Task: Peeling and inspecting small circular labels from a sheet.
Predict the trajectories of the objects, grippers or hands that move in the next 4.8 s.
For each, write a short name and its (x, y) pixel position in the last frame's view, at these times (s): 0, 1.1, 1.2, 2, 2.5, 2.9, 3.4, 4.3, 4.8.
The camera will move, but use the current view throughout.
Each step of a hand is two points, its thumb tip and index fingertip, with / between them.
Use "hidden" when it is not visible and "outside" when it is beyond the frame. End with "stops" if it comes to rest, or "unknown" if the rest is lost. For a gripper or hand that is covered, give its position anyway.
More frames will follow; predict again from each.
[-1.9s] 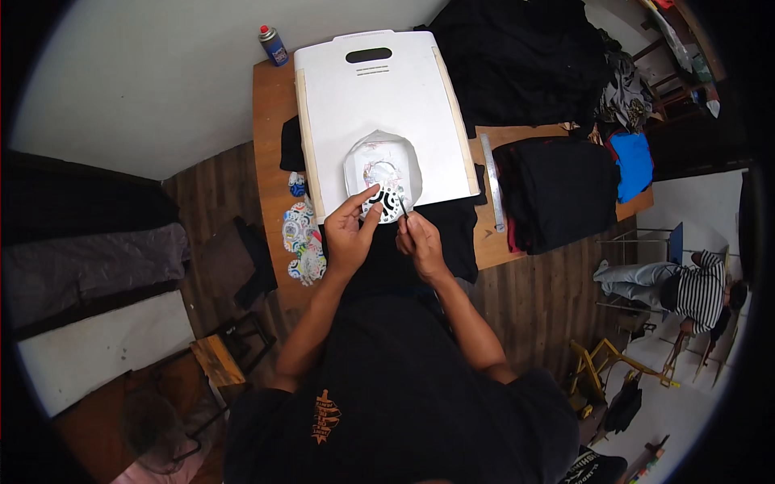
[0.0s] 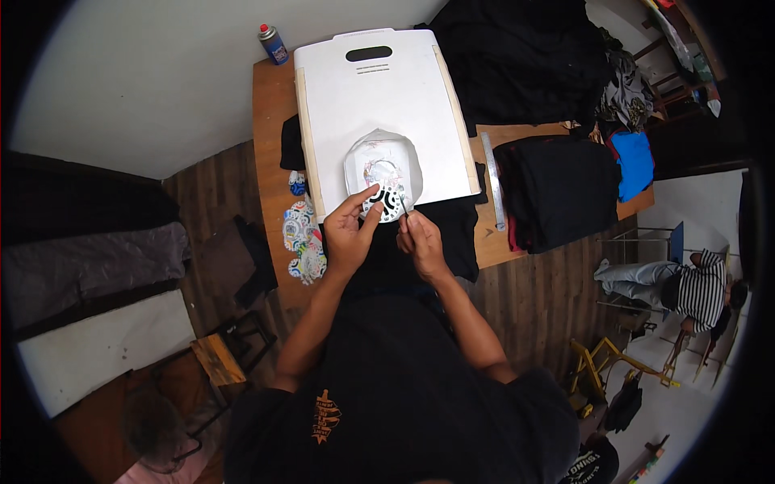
small dark thread snips: (406, 211) hidden hidden hidden (404, 211) (405, 210) (404, 211) (418, 199) (422, 205)

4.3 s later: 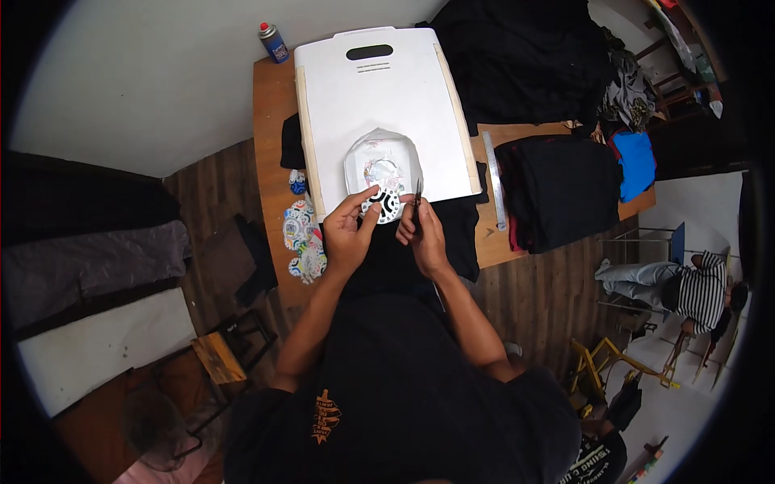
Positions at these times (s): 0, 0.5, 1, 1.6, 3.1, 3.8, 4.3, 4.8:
round black-and-white patterned label: (383, 203) (381, 206) (386, 207) (383, 196) (363, 189) stops
small dark thread snips: (419, 197) (423, 203) (429, 198) (433, 173) (403, 180) (412, 170) (407, 176) (395, 199)
left hand: (374, 203)/(373, 183) (375, 206)/(374, 186) (380, 208)/(378, 188) (375, 197)/(369, 178) (355, 189)/(347, 170) stops
right hand: (417, 196)/(395, 199) (392, 205)/(391, 201) (398, 198)/(397, 200) (410, 173)/(403, 177) (396, 183)/(389, 188) (399, 179)/(407, 178) (409, 178)/(393, 187) (400, 203)/(387, 218)

